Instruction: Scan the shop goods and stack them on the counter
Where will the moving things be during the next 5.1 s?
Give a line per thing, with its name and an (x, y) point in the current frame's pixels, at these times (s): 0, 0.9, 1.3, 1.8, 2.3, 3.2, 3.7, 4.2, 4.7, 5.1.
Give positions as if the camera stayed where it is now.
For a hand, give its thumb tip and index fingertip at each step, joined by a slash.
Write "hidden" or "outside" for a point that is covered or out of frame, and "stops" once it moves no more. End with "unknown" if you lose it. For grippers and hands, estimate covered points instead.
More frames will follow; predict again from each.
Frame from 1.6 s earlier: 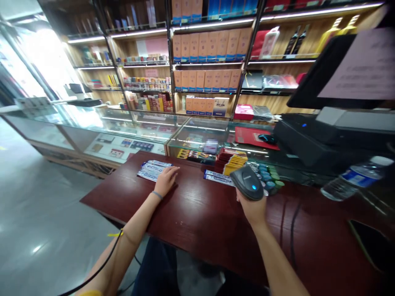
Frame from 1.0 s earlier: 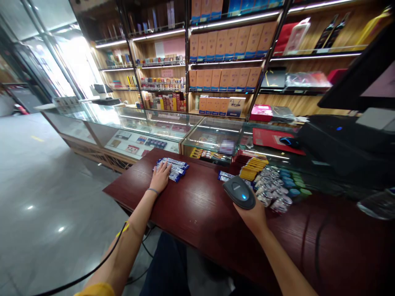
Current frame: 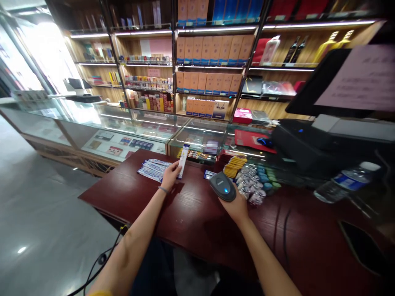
gray handheld barcode scanner: (223, 187) (221, 187) (220, 188) (220, 190) (249, 180) (265, 180) (259, 180) (228, 183) (217, 188) (217, 188)
blue and white stick packet: (183, 162) (186, 166) (185, 164) (183, 164) (193, 167) (220, 183) (223, 184) hidden hidden hidden
left hand: (182, 166)/(182, 161) (189, 168)/(185, 168) (186, 165)/(184, 168) (185, 165)/(184, 166) (194, 168)/(192, 167) (219, 189)/(224, 187) (214, 180)/(218, 175) (159, 170)/(160, 166) (155, 174)/(159, 167) (153, 174)/(159, 170)
right hand: (220, 193)/(224, 182) (221, 195)/(222, 182) (221, 195)/(222, 183) (220, 196)/(221, 186) (238, 186)/(246, 178) (252, 185)/(256, 183) (246, 184)/(251, 181) (220, 191)/(225, 181) (212, 195)/(217, 185) (213, 195)/(217, 186)

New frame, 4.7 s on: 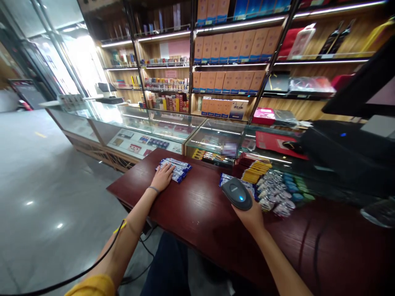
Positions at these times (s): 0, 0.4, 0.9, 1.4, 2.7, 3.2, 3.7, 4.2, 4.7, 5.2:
gray handheld barcode scanner: (237, 193) (237, 194) (248, 192) (246, 189) (291, 188) (270, 188) (253, 189) (237, 189) (227, 195) (234, 194)
blue and white stick packet: hidden (168, 172) (197, 164) (214, 166) (243, 186) (243, 189) (241, 190) hidden hidden hidden
left hand: (172, 174)/(176, 166) (171, 173)/(176, 170) (196, 161)/(197, 160) (210, 170)/(211, 167) (233, 181)/(237, 181) (243, 184)/(243, 183) (225, 180)/(228, 175) (173, 177)/(177, 173) (166, 178)/(171, 173) (174, 172)/(177, 169)
right hand: (232, 201)/(237, 190) (233, 201)/(237, 191) (241, 198)/(248, 189) (243, 198)/(248, 186) (277, 191)/(281, 187) unknown

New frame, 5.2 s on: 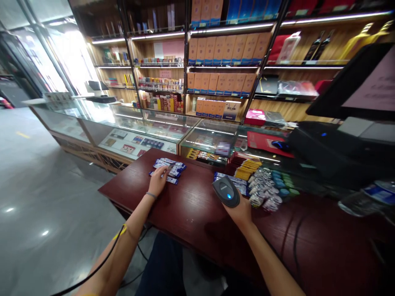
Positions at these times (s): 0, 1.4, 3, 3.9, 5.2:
gray handheld barcode scanner: (226, 192) (242, 187) (262, 186) (222, 195) (231, 189)
blue and white stick packet: (166, 171) (204, 165) (233, 186) hidden hidden
blue and white stick packet: (167, 178) (167, 178) (167, 178) (165, 178) (206, 166)
left hand: (169, 171)/(171, 168) (200, 171)/(200, 165) (217, 179)/(221, 175) (164, 179)/(166, 175) (202, 172)/(203, 166)
right hand: (224, 198)/(227, 187) (237, 193)/(243, 184) (248, 189)/(253, 183) (220, 203)/(222, 191) (230, 197)/(232, 188)

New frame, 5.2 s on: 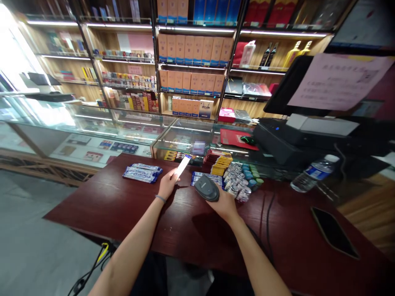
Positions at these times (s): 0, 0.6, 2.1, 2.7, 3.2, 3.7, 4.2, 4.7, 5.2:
gray handheld barcode scanner: (207, 188) (236, 179) (236, 180) (203, 191) (200, 194) (208, 191) (205, 189) (211, 187) (229, 185)
blue and white stick packet: (181, 168) (191, 170) (210, 183) hidden hidden hidden hidden hidden hidden
blue and white stick packet: hidden hidden (140, 178) (140, 178) (140, 179) (161, 164) (176, 167) (173, 168) (206, 171)
left hand: (178, 174)/(179, 168) (186, 175)/(188, 169) (191, 180)/(195, 173) (136, 180)/(139, 172) (136, 180)/(141, 177) (163, 169)/(162, 165) (174, 173)/(174, 169) (174, 172)/(173, 169) (193, 175)/(198, 171)
right hand: (206, 197)/(208, 187) (226, 185)/(230, 178) (225, 185)/(228, 179) (200, 199)/(203, 186) (199, 202)/(201, 189) (204, 198)/(207, 185) (204, 198)/(207, 183) (208, 195)/(213, 182) unknown

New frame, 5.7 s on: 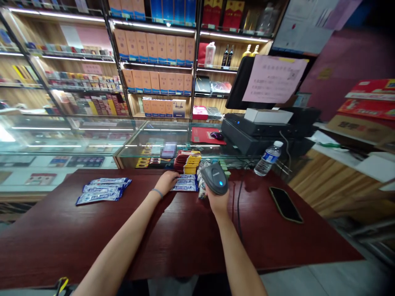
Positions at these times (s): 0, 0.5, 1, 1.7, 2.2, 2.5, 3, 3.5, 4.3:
gray handheld barcode scanner: (215, 178) (215, 180) (206, 181) (168, 205) (169, 204) (175, 199) (182, 189) (178, 193) (210, 180)
blue and white stick packet: hidden hidden (97, 199) (97, 199) (95, 200) (100, 194) (145, 175) (147, 175) (176, 179)
left hand: (178, 180)/(182, 179) (178, 179)/(182, 178) (151, 178)/(154, 172) (95, 202)/(99, 194) (99, 201)/(103, 197) (101, 194)/(106, 191) (145, 179)/(148, 173) (146, 180)/(149, 175) (168, 183)/(171, 177)
right hand: (203, 182)/(211, 173) (202, 183)/(209, 176) (194, 188)/(202, 177) (169, 211)/(169, 197) (169, 211)/(169, 196) (174, 206)/(175, 192) (180, 198)/(183, 185) (178, 201)/(179, 190) (199, 185)/(207, 177)

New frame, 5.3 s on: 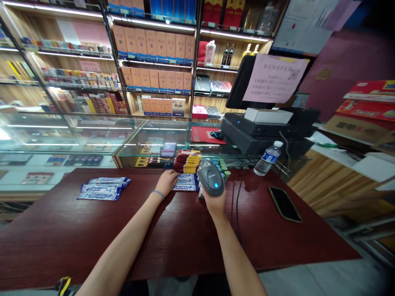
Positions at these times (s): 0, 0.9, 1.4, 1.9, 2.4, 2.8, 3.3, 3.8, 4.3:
gray handheld barcode scanner: (211, 180) (182, 192) (174, 201) (175, 200) (183, 193) (184, 187) (180, 192) (204, 181) (212, 179)
blue and white stick packet: (98, 197) (98, 197) (98, 197) (108, 201) (138, 178) (150, 176) (148, 175) (166, 172) (180, 177)
left hand: (178, 178)/(181, 175) (115, 195)/(119, 187) (100, 201)/(102, 192) (104, 201)/(107, 199) (132, 181)/(137, 183) (148, 179)/(152, 175) (146, 179)/(150, 175) (159, 182)/(162, 174) (176, 184)/(181, 181)
right hand: (201, 184)/(212, 175) (177, 200)/(183, 186) (172, 208)/(174, 193) (172, 207)/(175, 193) (179, 200)/(184, 187) (182, 195)/(185, 183) (180, 200)/(182, 189) (195, 186)/(205, 176) (202, 184)/(211, 176)

